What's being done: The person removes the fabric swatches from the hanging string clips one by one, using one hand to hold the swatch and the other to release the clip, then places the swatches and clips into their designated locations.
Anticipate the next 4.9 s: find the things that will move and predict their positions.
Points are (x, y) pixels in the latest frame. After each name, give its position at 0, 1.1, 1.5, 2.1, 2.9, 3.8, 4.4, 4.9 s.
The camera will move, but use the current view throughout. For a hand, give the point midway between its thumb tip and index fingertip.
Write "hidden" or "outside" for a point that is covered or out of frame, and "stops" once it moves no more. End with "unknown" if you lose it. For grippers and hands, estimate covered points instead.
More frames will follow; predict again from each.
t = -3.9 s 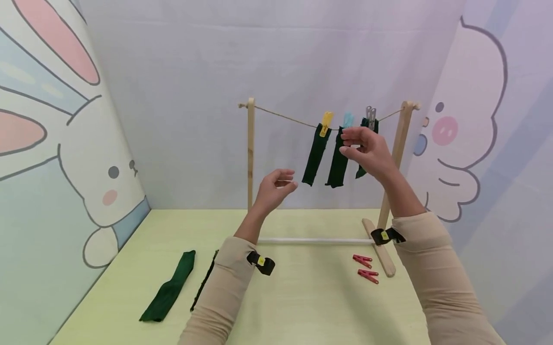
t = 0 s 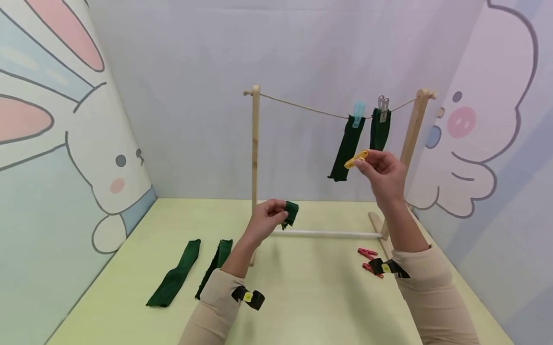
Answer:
dark green fabric swatch: (290, 213) (281, 228) (280, 233) (271, 245) (267, 261) (264, 266) (266, 270) (265, 272)
yellow clothespin: (356, 159) (360, 190) (361, 203) (361, 221) (359, 236) (369, 263) (376, 275) (377, 281)
left hand: (287, 212) (277, 227) (275, 233) (266, 245) (265, 273) (261, 280) (260, 286) (262, 277)
right hand: (364, 156) (368, 189) (369, 202) (369, 219) (368, 241) (379, 267) (389, 281) (393, 289)

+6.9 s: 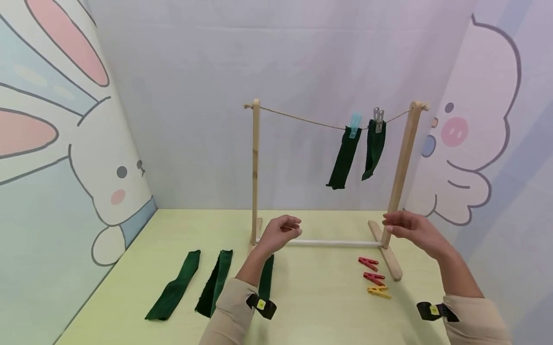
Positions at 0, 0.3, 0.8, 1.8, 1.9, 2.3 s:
left hand: (301, 230) (307, 224) (313, 212) (322, 189) (323, 186) (329, 179)
right hand: (391, 226) (390, 213) (384, 195) (379, 152) (378, 147) (373, 132)

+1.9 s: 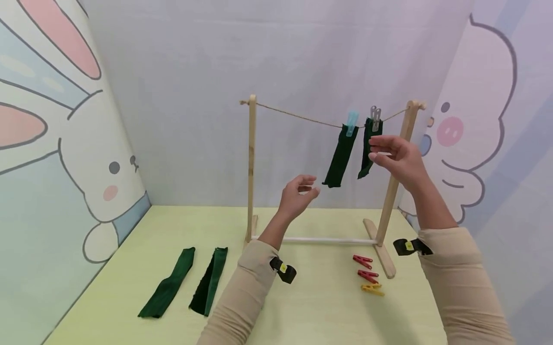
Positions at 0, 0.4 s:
right hand: (375, 146) (370, 130)

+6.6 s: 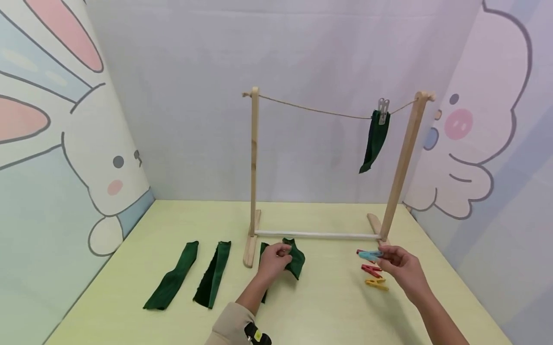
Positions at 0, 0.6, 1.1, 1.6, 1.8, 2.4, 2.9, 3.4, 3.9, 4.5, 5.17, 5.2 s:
dark green fabric swatch: (295, 259) (292, 270) (294, 274) (291, 282) stops
light blue clothespin: (370, 255) (372, 275) (376, 288) (380, 296) stops
left hand: (293, 257) (287, 275) (284, 283) (281, 282) (286, 278) (297, 264) (312, 252) (324, 236) (337, 218) (349, 195) (359, 179) (360, 179)
right hand: (382, 258) (379, 275) (386, 291) (394, 299) (395, 302) (397, 289) (391, 256) (390, 230) (398, 200) (407, 167) (410, 129) (410, 128)

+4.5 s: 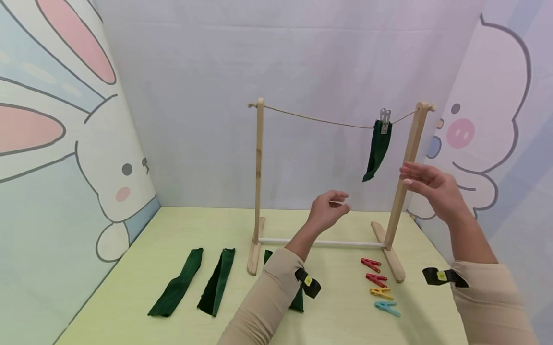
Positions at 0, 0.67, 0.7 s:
left hand: (352, 202) (362, 186) (363, 186)
right hand: (409, 174) (412, 137) (412, 136)

